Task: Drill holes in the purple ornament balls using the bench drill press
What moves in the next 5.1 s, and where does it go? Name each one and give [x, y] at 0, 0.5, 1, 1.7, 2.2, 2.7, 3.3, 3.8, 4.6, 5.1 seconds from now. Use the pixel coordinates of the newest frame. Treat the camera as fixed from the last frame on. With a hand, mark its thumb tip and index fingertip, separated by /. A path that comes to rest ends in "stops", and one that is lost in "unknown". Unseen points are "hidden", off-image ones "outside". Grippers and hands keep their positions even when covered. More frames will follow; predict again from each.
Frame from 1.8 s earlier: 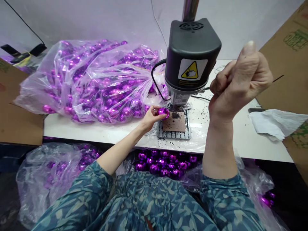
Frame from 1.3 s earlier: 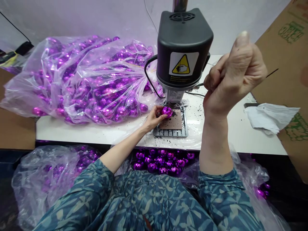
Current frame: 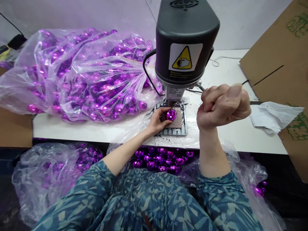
shiny purple ornament ball: [171, 115] [171, 115] [165, 122] hidden hidden hidden hidden hidden hidden hidden
shiny purple ornament ball: hidden hidden hidden hidden hidden hidden [154, 108] [163, 109] [171, 115] [171, 115]
drill press lever with red knob: [204, 90] [201, 93] [205, 81] [203, 80] [207, 75] [208, 76] [206, 79] [206, 81] [206, 82] [202, 89]
left hand: [172, 121]/[169, 110] [172, 121]/[169, 110] [167, 128]/[162, 118] [143, 141]/[148, 142] unknown
right hand: [232, 88]/[217, 109] [214, 106]/[213, 117] [257, 1]/[232, 59] [252, 10]/[231, 57] [256, 16]/[225, 69] [258, 20]/[228, 71] [256, 24]/[227, 70] [258, 29]/[226, 72] [275, 32]/[229, 76] [242, 70]/[220, 103]

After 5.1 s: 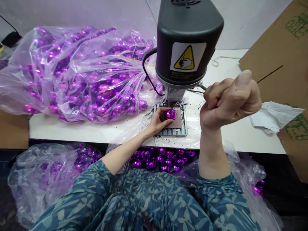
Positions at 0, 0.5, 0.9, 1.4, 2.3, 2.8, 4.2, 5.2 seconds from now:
shiny purple ornament ball: [171, 115] [171, 114] [171, 114] [163, 152] hidden hidden hidden hidden
drill press lever with red knob: [205, 89] [203, 92] [202, 94] [206, 83] [209, 77] [210, 78] [211, 81] [203, 92]
left hand: [174, 120]/[169, 110] [174, 119]/[169, 110] [175, 120]/[169, 110] [165, 157]/[164, 147] unknown
right hand: [248, 70]/[223, 104] [220, 101]/[213, 114] [216, 107]/[213, 119] [244, 22]/[229, 52] [263, 16]/[233, 69] [267, 18]/[229, 70] [287, 26]/[230, 71] [219, 104]/[211, 115]

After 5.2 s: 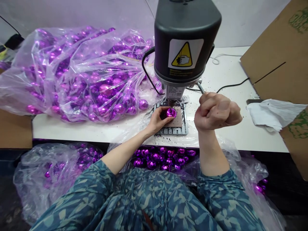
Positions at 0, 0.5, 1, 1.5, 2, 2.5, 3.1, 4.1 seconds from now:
shiny purple ornament ball: [171, 113] [171, 113] [170, 161] hidden hidden hidden hidden hidden
shiny purple ornament ball: hidden hidden hidden hidden hidden [158, 84] [157, 111] [171, 114]
drill press lever with red knob: [202, 90] [205, 88] [207, 72] [209, 69] [209, 68] [209, 67] [210, 69] [208, 74]
left hand: [173, 118]/[169, 109] [174, 117]/[169, 110] [170, 167]/[173, 157] [153, 123]/[160, 124] [154, 83]/[155, 88] [162, 88]/[160, 84] [157, 111]/[156, 105] [174, 120]/[169, 109]
right hand: [218, 102]/[211, 114] [236, 67]/[220, 99] outside/[241, 35] outside/[240, 31] outside/[237, 35] outside/[234, 40] outside/[242, 35] outside/[237, 49]

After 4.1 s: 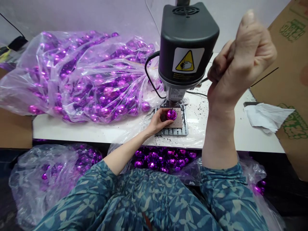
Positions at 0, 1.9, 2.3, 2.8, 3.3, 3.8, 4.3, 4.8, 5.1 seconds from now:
shiny purple ornament ball: [145, 107] [145, 107] hidden hidden hidden [145, 98] [162, 110] [170, 112] [172, 115]
left hand: [174, 121]/[170, 110] [167, 179]/[173, 170] [152, 110]/[156, 103] [141, 102]/[143, 106] [144, 102]/[145, 99] [148, 100]/[144, 92] [163, 110]/[157, 105] [172, 117]/[166, 109] [173, 121]/[169, 110]

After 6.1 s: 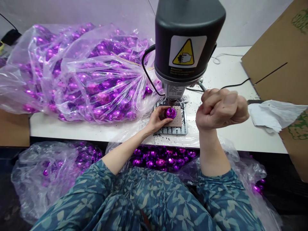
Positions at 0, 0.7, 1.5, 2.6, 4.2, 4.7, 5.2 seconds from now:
drill press lever with red knob: [204, 89] [209, 78] hidden [219, 51] stops
open clear plastic bag of purple balls: [161, 159] [161, 159] [161, 159] [161, 165] [163, 155] [155, 158] [155, 158]
left hand: [173, 119]/[169, 108] [173, 118]/[167, 109] [170, 172]/[174, 154] [120, 188]/[112, 188] [139, 170]/[139, 169] [132, 176]/[130, 183] [125, 171]/[125, 175]
right hand: [227, 95]/[217, 109] [259, 11]/[238, 63] unknown

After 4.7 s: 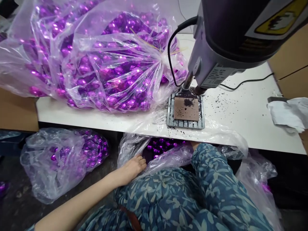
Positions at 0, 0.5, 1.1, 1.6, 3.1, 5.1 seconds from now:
open clear plastic bag of purple balls: [166, 151] [164, 151] [172, 153] [173, 158] [174, 154] [168, 155]
left hand: [144, 168]/[142, 174] [136, 163]/[136, 167] [138, 161]/[137, 164] [136, 162]/[131, 168] [139, 173]/[146, 171] [94, 34]/[66, 18]

